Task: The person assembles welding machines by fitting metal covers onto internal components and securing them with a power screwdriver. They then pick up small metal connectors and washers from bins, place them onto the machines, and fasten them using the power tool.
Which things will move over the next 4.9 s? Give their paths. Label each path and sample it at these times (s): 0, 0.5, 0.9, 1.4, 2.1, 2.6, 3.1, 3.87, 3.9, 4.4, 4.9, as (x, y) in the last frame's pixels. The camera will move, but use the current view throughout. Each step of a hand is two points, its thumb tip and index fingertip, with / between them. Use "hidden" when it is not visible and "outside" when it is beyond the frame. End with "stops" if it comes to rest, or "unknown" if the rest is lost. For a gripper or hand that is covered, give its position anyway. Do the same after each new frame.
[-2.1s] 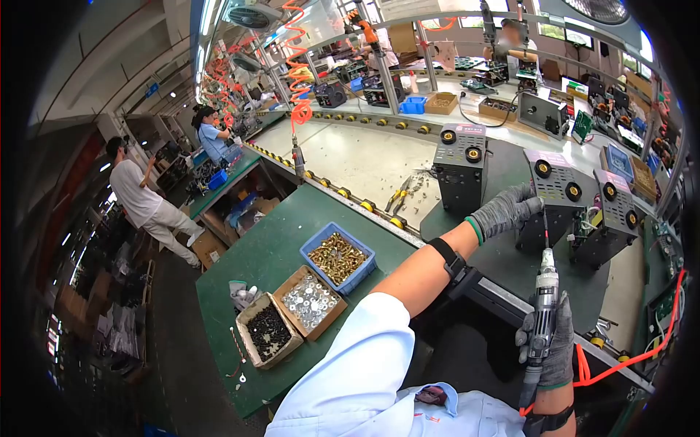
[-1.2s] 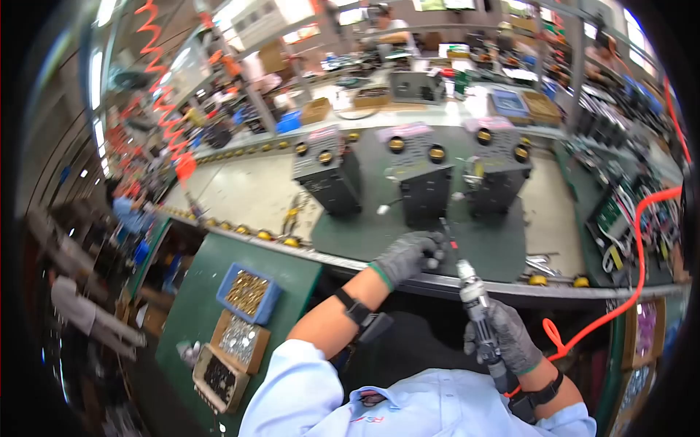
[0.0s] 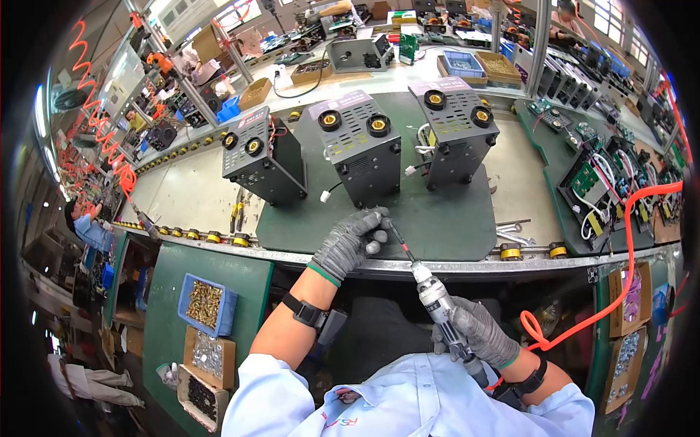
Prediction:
power screwdriver: (440, 308) (437, 305) (444, 303) (457, 302) (455, 300) (458, 295) (466, 267) (456, 250) stops
left hand: (377, 209)/(383, 215) (376, 207)/(379, 223) (382, 201)/(385, 216) (385, 192)/(393, 204) (381, 188)/(390, 200) (381, 185)/(385, 197) (374, 146)/(377, 173) (385, 111)/(372, 116) (384, 110)/(371, 115) (385, 111)/(370, 116) (383, 119)/(374, 123)
right hand: (458, 312)/(435, 313) (454, 309)/(431, 308) (458, 309)/(438, 307) (470, 309)/(449, 306) (472, 310)/(446, 305) (483, 292)/(454, 310) (497, 259)/(455, 273) (481, 223)/(442, 247) (479, 222)/(439, 246) (479, 216)/(431, 244) (483, 214)/(426, 240)

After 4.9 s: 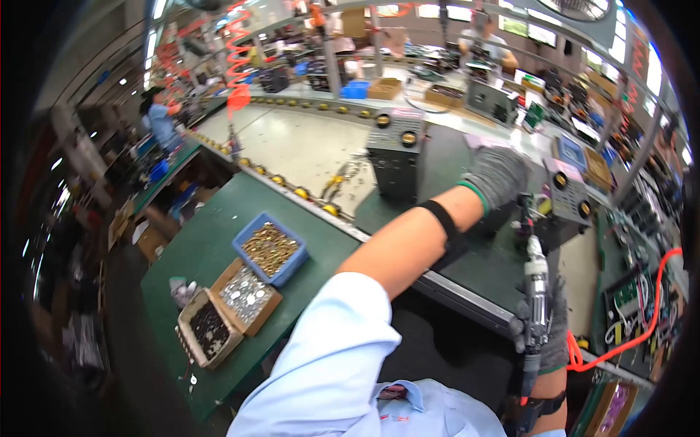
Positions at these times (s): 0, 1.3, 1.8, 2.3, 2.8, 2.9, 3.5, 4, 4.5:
power screwdriver: (536, 297) (458, 299) (449, 293) (444, 293) (436, 286) (436, 288) (438, 261) (430, 257) (429, 261)
left hand: (522, 176)/(512, 174) (382, 205)/(375, 200) (396, 212)/(402, 216) (400, 210)/(405, 215) (392, 202)/(396, 219) (394, 202)/(396, 220) (386, 167)/(385, 172) stops
right hand: (565, 280)/(520, 283) (480, 290)/(452, 300) (468, 292)/(443, 300) (452, 298)/(439, 298) (453, 287)/(431, 301) (458, 288)/(432, 306) (457, 255)/(431, 277) (445, 251)/(422, 268) (451, 243)/(419, 261)

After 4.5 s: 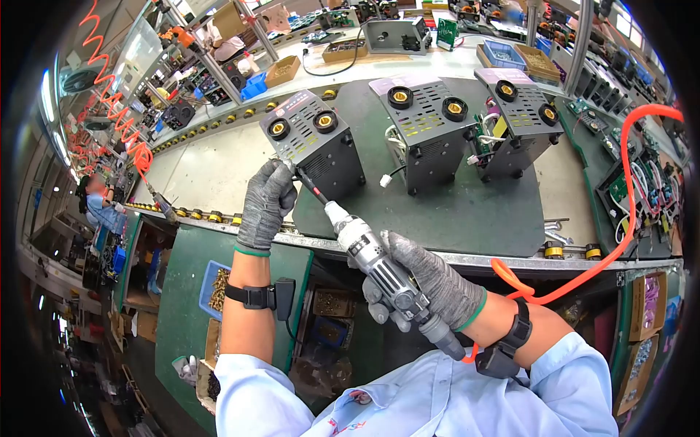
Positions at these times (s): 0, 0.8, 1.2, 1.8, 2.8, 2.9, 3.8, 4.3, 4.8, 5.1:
power screwdriver: (375, 265) (370, 271) (395, 284) (470, 280) (445, 274) (444, 275) (417, 233) stops
left hand: (288, 163)/(286, 175) (286, 161)/(292, 170) (318, 212)/(334, 218) (364, 192)/(372, 197) (361, 181)/(373, 196) (362, 180)/(375, 196) (322, 99)/(309, 112) (326, 105)/(313, 118) (327, 106)/(312, 117) (325, 114)/(321, 119)
right hand: (392, 234)/(365, 268) (382, 236)/(356, 265) (410, 253)/(378, 281) (489, 278)/(457, 289) (456, 276)/(437, 281) (457, 275)/(437, 283) (433, 214)/(416, 235) (429, 203)/(402, 226) (428, 198)/(397, 224) (432, 188)/(399, 217)

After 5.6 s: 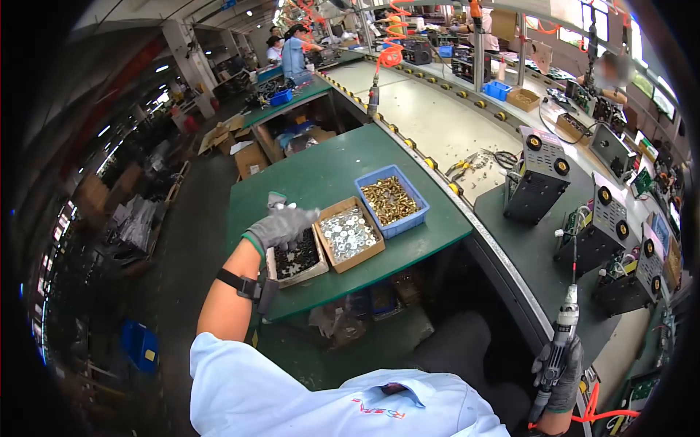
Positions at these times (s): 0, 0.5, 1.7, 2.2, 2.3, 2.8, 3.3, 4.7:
power screwdriver: (560, 339) (599, 383) (600, 399) (603, 399) (604, 398) (600, 400) (632, 378) (613, 383)
dark gray welding machine: (596, 227) (596, 227) (596, 227) (583, 270) (580, 266) (578, 212) stops
dark gray welding machine: (634, 279) (634, 279) (634, 279) (634, 279) (634, 279) (634, 279) (627, 311) (615, 280)
left hand: (304, 221)/(308, 213) (505, 164)/(493, 166) (599, 216)/(585, 203) (567, 310)/(577, 277) (565, 308)/(574, 278) (637, 274)/(621, 260) (618, 352)/(619, 337) (395, 214)/(400, 202)
right hand: (582, 338)/(557, 337) (608, 399)/(594, 380) (611, 401)/(598, 394) (612, 406)/(607, 388) (610, 405)/(602, 392) (597, 407)/(592, 396) (632, 387)/(634, 369) (624, 382)/(622, 360)

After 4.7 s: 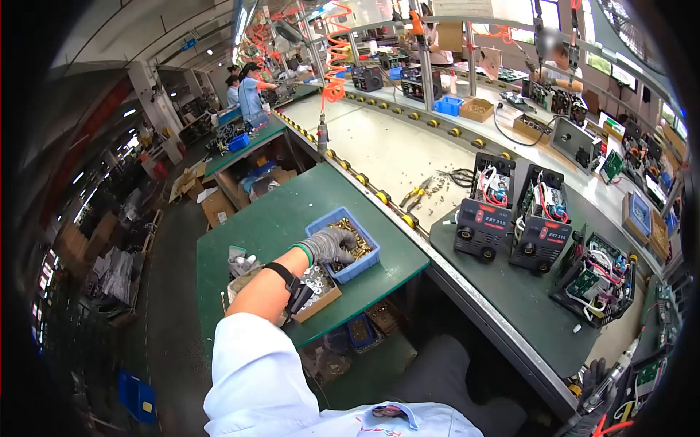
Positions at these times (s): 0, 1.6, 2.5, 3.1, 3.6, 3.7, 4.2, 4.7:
power screwdriver: (608, 382) (597, 390) (594, 396) (596, 385) (598, 387) (587, 397) (532, 389) (527, 383)
left hand: (348, 257)/(352, 244) (307, 252)/(299, 245) (285, 251)/(286, 261) (515, 308)/(512, 300) (538, 274)/(537, 274) (527, 281)/(527, 275) (522, 287)/(522, 280) (537, 288)/(532, 299)
right hand: (620, 379)/(614, 359) (605, 381)/(599, 365) (598, 390)/(596, 376) (609, 384)/(596, 371) (607, 398)/(590, 380) (597, 406)/(576, 391) (539, 401)/(520, 392) (536, 395)/(512, 386)

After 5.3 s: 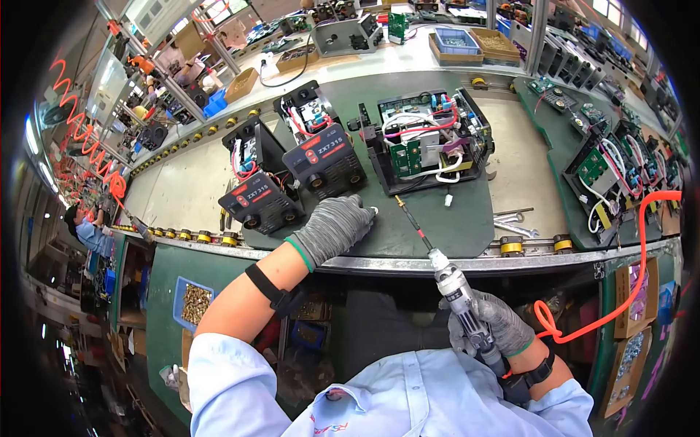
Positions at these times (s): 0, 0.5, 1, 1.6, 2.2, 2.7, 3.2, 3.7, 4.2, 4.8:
power screwdriver: (460, 300) (464, 312) (462, 309) (469, 309) (468, 311) (458, 313) (464, 318) (474, 312) (469, 314) (477, 270)
brass bolt: (399, 201) (411, 213) (410, 213) (420, 210) (417, 213) (405, 215) (411, 208) (426, 208) (414, 207) hidden
silver washer: (367, 218) (367, 218) (367, 218) (367, 218) (367, 218) (367, 218) (367, 218) (387, 211) (412, 201) hidden
left hand: (368, 223)/(367, 215) (367, 225)/(363, 217) (373, 224)/(368, 217) (371, 222)/(361, 218) (361, 209)/(355, 206) (189, 350)/(181, 347) (356, 221)/(349, 213) (375, 205)/(368, 200) (408, 204)/(405, 199) (455, 120)/(441, 77)
right hand: (485, 303)/(445, 309) (489, 321)/(453, 322) (486, 320)/(452, 319) (487, 322)/(459, 319) (486, 328)/(456, 319) (478, 324)/(450, 313) (484, 334)/(455, 315) (494, 330)/(463, 316) (489, 334)/(457, 319) (488, 284)/(464, 276)

